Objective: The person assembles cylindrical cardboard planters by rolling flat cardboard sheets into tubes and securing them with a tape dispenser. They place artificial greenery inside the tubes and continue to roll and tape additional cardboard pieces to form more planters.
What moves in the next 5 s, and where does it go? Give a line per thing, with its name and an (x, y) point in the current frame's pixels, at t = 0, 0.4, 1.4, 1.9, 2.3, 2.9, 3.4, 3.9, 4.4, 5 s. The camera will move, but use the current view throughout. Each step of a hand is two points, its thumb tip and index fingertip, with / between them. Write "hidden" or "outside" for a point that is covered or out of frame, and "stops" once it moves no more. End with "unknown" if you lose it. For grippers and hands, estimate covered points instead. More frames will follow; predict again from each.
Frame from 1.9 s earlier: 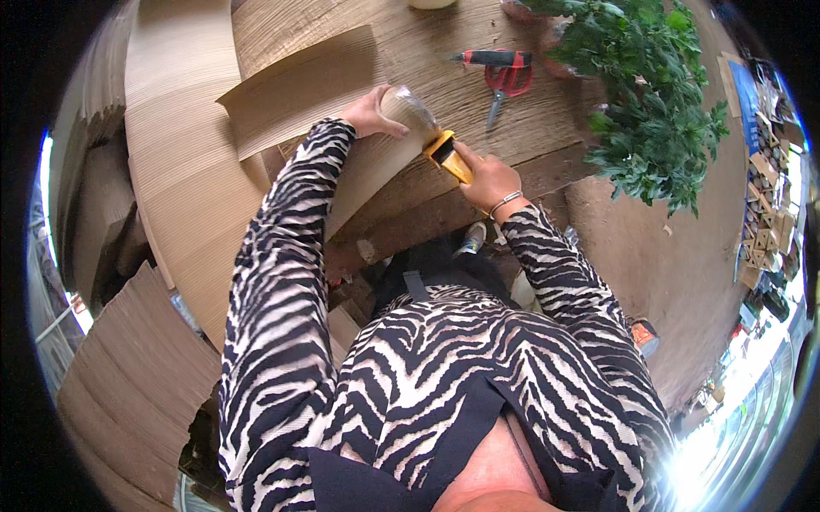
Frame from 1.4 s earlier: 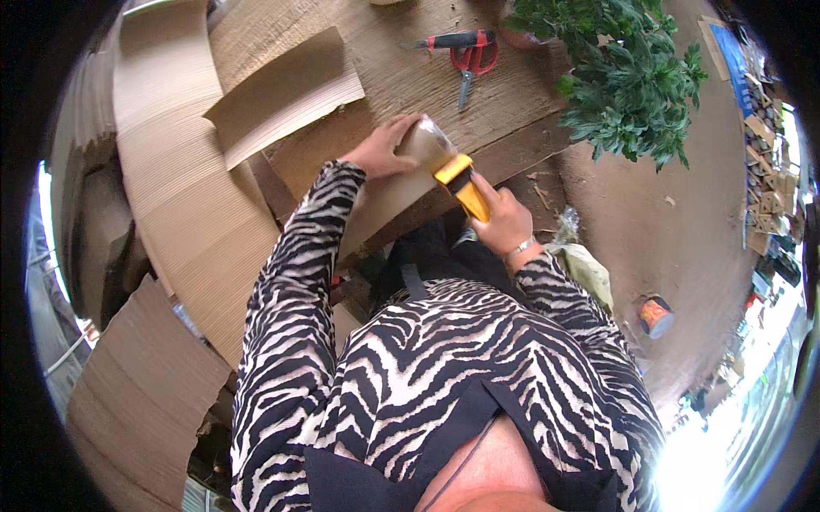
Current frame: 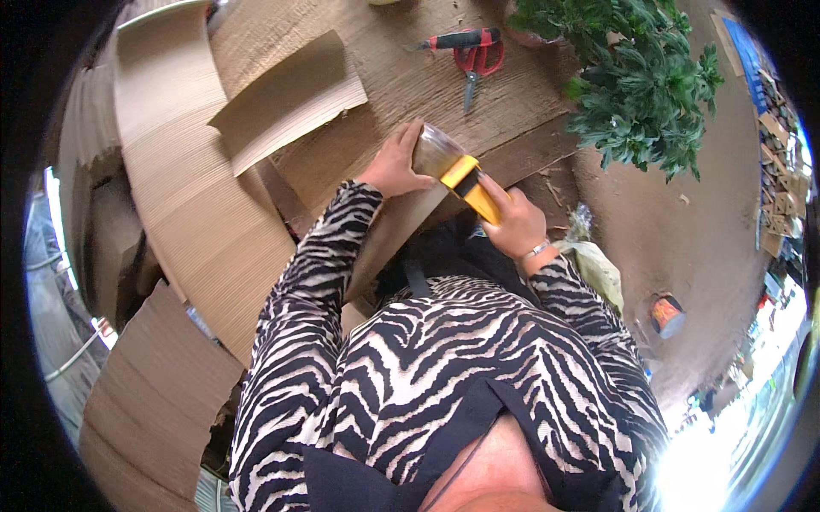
rolled cardboard tube: (397, 215) (401, 186) (307, 150) (327, 139) (404, 222) (355, 194) (358, 165) (349, 168) (358, 156) (365, 186)
yellow tape dispenser: (470, 188) (506, 218) (447, 162) (401, 111) (495, 208) (500, 221) (435, 150) (451, 162) (480, 174) (514, 164)
left hand: (433, 182)/(421, 121) (430, 171)/(408, 112) (375, 134)/(344, 77) (350, 113)/(333, 64) (436, 186)/(432, 133) (424, 172)/(406, 113) (368, 124)/(355, 86) (381, 143)/(365, 81) (381, 143)/(362, 82) (432, 204)/(421, 141)
right hand: (489, 219)/(483, 177) (526, 250)/(517, 206) (468, 195)/(454, 149) (422, 127)/(409, 100) (511, 237)/(506, 200) (521, 255)/(514, 210) (457, 177)/(445, 141) (472, 192)/(459, 152) (491, 186)/(493, 149) (537, 177)/(521, 139)

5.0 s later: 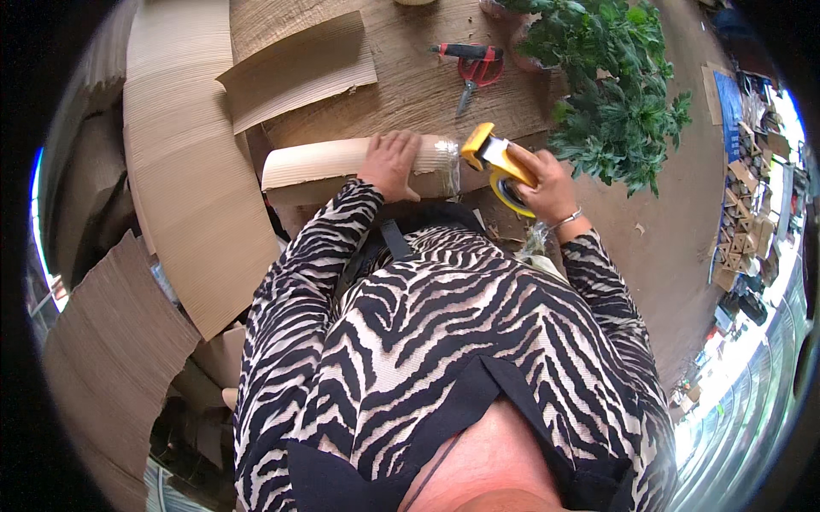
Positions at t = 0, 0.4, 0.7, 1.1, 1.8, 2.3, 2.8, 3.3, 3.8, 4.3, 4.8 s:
rolled cardboard tube: (356, 166) (355, 170) (345, 153) (342, 152) (330, 153) (326, 147) (319, 146) (322, 149) (340, 166) (360, 166) (357, 157)
yellow tape dispenser: (500, 166) (459, 164) (455, 161) (450, 160) (446, 160) (446, 157) (445, 159) (445, 160) (445, 160) (463, 160) (484, 154)
left hand: (415, 194)/(416, 135) (409, 196)/(400, 138) (400, 190)/(389, 128) (392, 154)/(389, 138) (385, 160)/(383, 130) (377, 152)/(377, 129) (370, 147)/(369, 127) (375, 149)/(373, 129) (401, 170)/(404, 126) (427, 193)/(434, 132) (427, 173)/(437, 116)
right hand: (517, 181)/(511, 146) (478, 180)/(461, 159) (469, 166)/(449, 151) (468, 169)/(457, 157) (468, 166)/(457, 156) (467, 166)/(452, 154) (467, 169)/(455, 158) (469, 169)/(456, 157) (467, 173)/(451, 156) (476, 164)/(464, 146) (492, 167)/(484, 136)

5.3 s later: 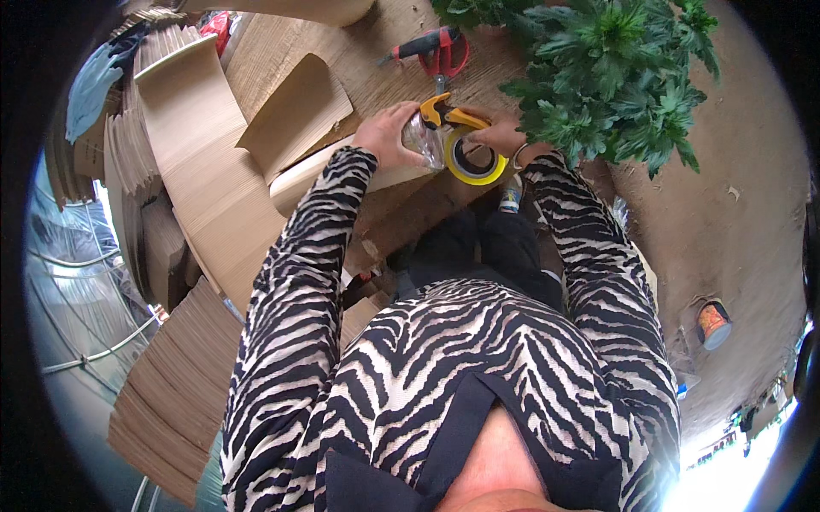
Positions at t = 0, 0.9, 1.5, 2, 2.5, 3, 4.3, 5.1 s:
rolled cardboard tube: (359, 166) (342, 168) (375, 227) (374, 227) (363, 210) (395, 209) (373, 199) (317, 263)
yellow tape dispenser: (461, 134) (416, 209) (431, 192) (481, 199) (480, 175) (479, 269) (529, 262) (487, 210)
left hand: (421, 160)/(416, 103) (436, 157)/(424, 104) (437, 245)/(403, 195) (438, 249)/(413, 196) (440, 208)/(431, 144) (437, 196)/(430, 143) (300, 228)/(302, 212) (285, 235)/(276, 218)
right hand: (465, 139)/(457, 111) (415, 214)/(402, 190) (450, 199)/(422, 174) (505, 204)/(477, 186) (488, 176)/(479, 147) (486, 273)/(474, 243) (527, 285)/(543, 245) (498, 234)/(510, 174)

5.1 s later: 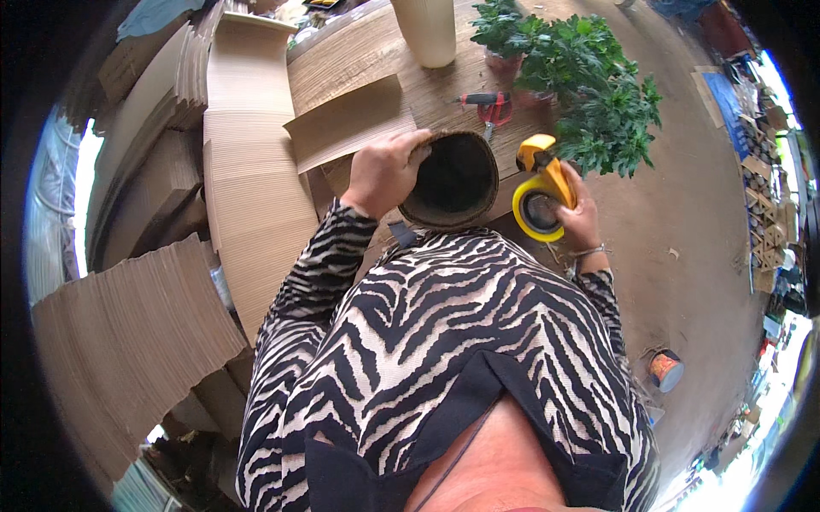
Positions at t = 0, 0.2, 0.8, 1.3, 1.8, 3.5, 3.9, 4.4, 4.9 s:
rolled cardboard tube: (448, 179) (454, 192) (495, 189) (499, 180) (473, 215) (439, 194) (404, 219) (371, 231) (352, 236)
yellow tape dispenser: (543, 187) (521, 149) (548, 165) (558, 173) (549, 190) (479, 155) (489, 216) (441, 213) (452, 215)
left hand: (427, 152)/(426, 136) (429, 179)/(444, 156) (494, 133)/(499, 148) (463, 129)/(459, 115) (451, 251)/(449, 235) (409, 209)/(392, 169) (373, 263)/(362, 245) (344, 274)/(346, 244) (329, 272)/(320, 250)
right hand: (549, 202)/(560, 164) (533, 163)/(537, 123) (569, 188)/(558, 145) (577, 191)/(563, 151) (568, 200)/(548, 166) (485, 153)/(454, 133) (504, 220)/(477, 193) (457, 213)/(424, 194) (462, 212)/(454, 204)

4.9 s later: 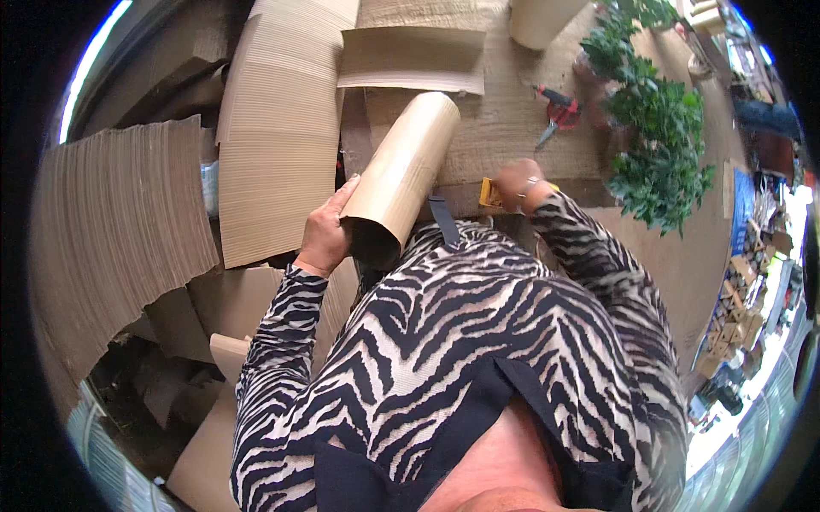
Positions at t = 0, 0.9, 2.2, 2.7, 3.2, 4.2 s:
rolled cardboard tube: (400, 177) (425, 49) outside outside outside outside
yellow tape dispenser: (497, 195) (536, 182) (522, 177) (521, 184) stops
left hand: (360, 206)/(357, 178) (442, 63)/(426, 35) outside outside outside outside
right hand: (510, 197)/(501, 184) (536, 185)/(553, 172) (529, 182)/(533, 161) (526, 190)/(531, 166) stops

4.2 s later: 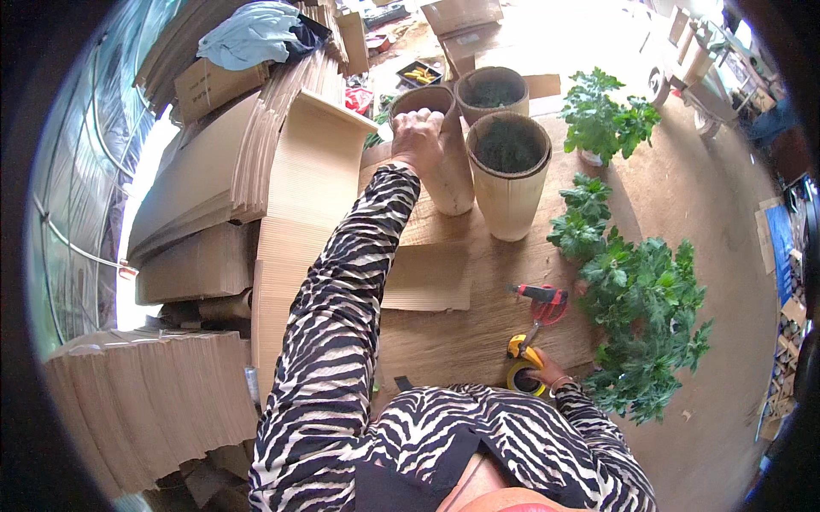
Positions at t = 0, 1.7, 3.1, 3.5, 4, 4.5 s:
rolled cardboard tube: (442, 154) (440, 179) stops
yellow tape dispenser: (524, 364) (557, 356) stops
short cardboard sheet: (423, 278) (429, 277) (330, 383) (345, 438) (292, 441) (327, 478)
long wavy cardboard sheet: (266, 492) (266, 492) (266, 492) (266, 492) outside outside
left hand: (444, 132)/(439, 124) (423, 312)/(423, 309) (374, 398)/(376, 388) (379, 469)/(378, 452) (361, 507)/(364, 500) (337, 510)/(339, 502)
right hand: (525, 376)/(534, 349) (542, 427)/(553, 413) (424, 396)/(392, 386) (423, 399)/(417, 396) (342, 425)/(335, 412) outside/(302, 499)

